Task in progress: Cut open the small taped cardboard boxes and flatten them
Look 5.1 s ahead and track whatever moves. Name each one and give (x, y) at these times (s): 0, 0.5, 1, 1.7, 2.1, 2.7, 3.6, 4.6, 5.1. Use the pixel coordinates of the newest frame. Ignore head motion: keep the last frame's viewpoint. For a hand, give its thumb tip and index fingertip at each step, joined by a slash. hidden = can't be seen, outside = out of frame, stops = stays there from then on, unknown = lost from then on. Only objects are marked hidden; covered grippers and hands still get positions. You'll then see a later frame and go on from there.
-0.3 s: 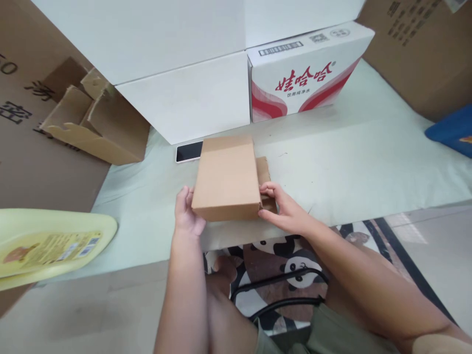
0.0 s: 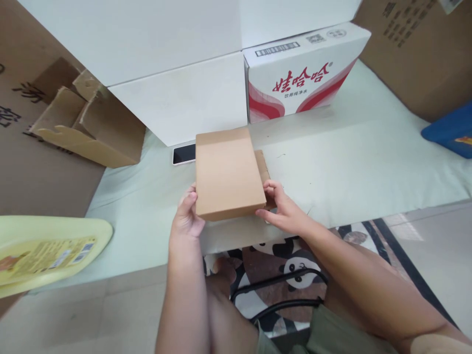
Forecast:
small brown cardboard box: (230, 174) (222, 179) (228, 184) stops
left hand: (198, 191)/(202, 186) (194, 192)/(202, 190) (200, 189)/(205, 191) (204, 188)/(205, 192) (204, 187)/(207, 193) (204, 187)/(208, 191) (206, 185)/(212, 188) stops

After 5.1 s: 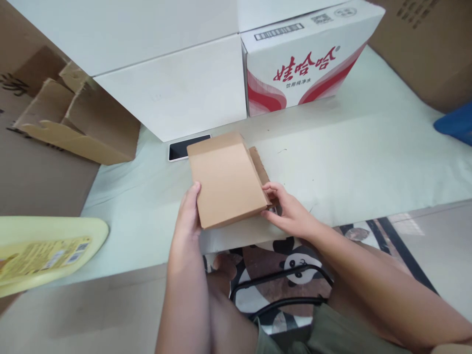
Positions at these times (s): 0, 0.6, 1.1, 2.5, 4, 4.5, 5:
right hand: (262, 212)/(259, 190) (262, 212)/(259, 190) (263, 212)/(261, 187) (268, 205)/(268, 181) (273, 205)/(267, 182) stops

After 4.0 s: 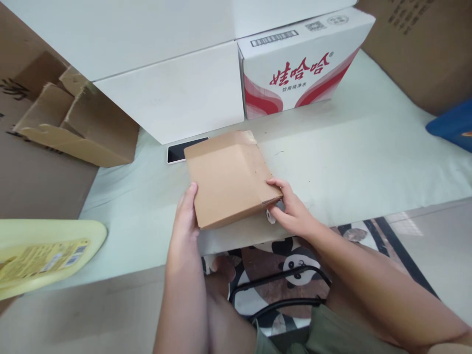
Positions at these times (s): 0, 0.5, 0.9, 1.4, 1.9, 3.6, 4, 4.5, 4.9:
small brown cardboard box: (230, 179) (230, 179) (229, 179) (230, 181) (234, 172) (172, 143) (170, 153) (222, 149) (239, 144)
white utility knife: (271, 215) (271, 215) (271, 215) (271, 215) (271, 215) (269, 202) (293, 209) (337, 254) (331, 258)
left hand: (197, 181)/(205, 184) (196, 180)/(206, 183) (196, 180)/(205, 183) (198, 183)/(203, 188) (202, 200)/(204, 172) (170, 186)/(156, 183) (169, 203)/(142, 216) (227, 216)/(221, 210) (237, 213)/(238, 208)

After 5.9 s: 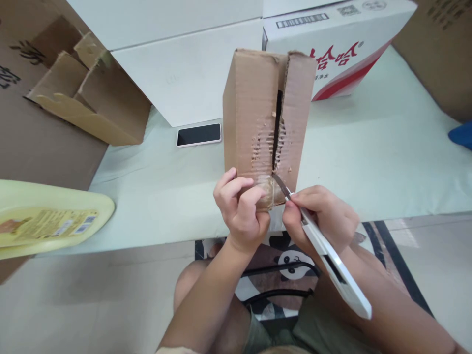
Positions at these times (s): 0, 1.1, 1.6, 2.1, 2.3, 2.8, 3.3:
small brown cardboard box: (267, 128) (269, 130) (261, 124) (226, 147) (220, 150) (236, 158) (244, 156)
white utility knife: (323, 247) (292, 247) (306, 263) (286, 192) (275, 186) (279, 196) hidden
left hand: (257, 196)/(265, 195) (264, 196)/(265, 199) (234, 185)/(230, 183) unknown
right hand: (286, 200)/(287, 211) (274, 207)/(274, 219) (271, 223)/(271, 233) (281, 183)/(277, 174) (283, 184)/(272, 171) (271, 201)/(261, 179) (275, 185)/(271, 184)

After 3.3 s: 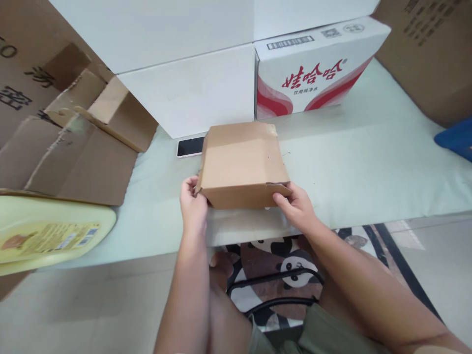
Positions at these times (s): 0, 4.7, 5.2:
right hand: (273, 193)/(269, 192) (264, 203)/(261, 202) (265, 202)/(262, 200)

